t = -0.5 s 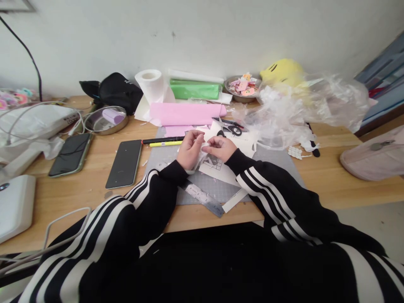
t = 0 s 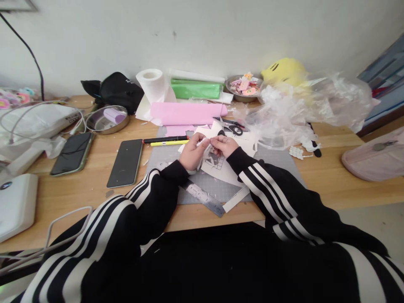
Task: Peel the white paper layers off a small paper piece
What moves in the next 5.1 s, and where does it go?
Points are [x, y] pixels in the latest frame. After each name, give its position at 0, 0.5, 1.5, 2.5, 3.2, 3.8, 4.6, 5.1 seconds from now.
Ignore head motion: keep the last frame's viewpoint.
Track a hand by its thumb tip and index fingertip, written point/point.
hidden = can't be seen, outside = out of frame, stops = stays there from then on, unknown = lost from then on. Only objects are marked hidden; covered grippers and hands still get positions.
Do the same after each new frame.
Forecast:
left hand: [208, 140]/[205, 143] [199, 134]/[199, 141] [209, 140]/[204, 139] stops
right hand: [206, 139]/[209, 145] [200, 146]/[206, 151] [204, 140]/[209, 145] [208, 145]/[208, 148] [205, 152]/[206, 151] stops

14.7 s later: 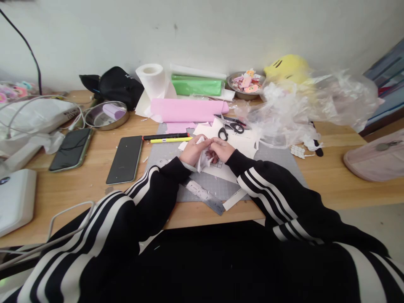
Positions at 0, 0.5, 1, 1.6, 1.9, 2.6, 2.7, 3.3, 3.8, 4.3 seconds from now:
left hand: [213, 140]/[206, 144] [210, 137]/[204, 142] [205, 134]/[200, 140] [204, 133]/[201, 140] [213, 140]/[206, 144] [209, 138]/[204, 143] [213, 141]/[206, 145] [213, 139]/[205, 143] [205, 133]/[201, 140] [207, 134]/[201, 142]

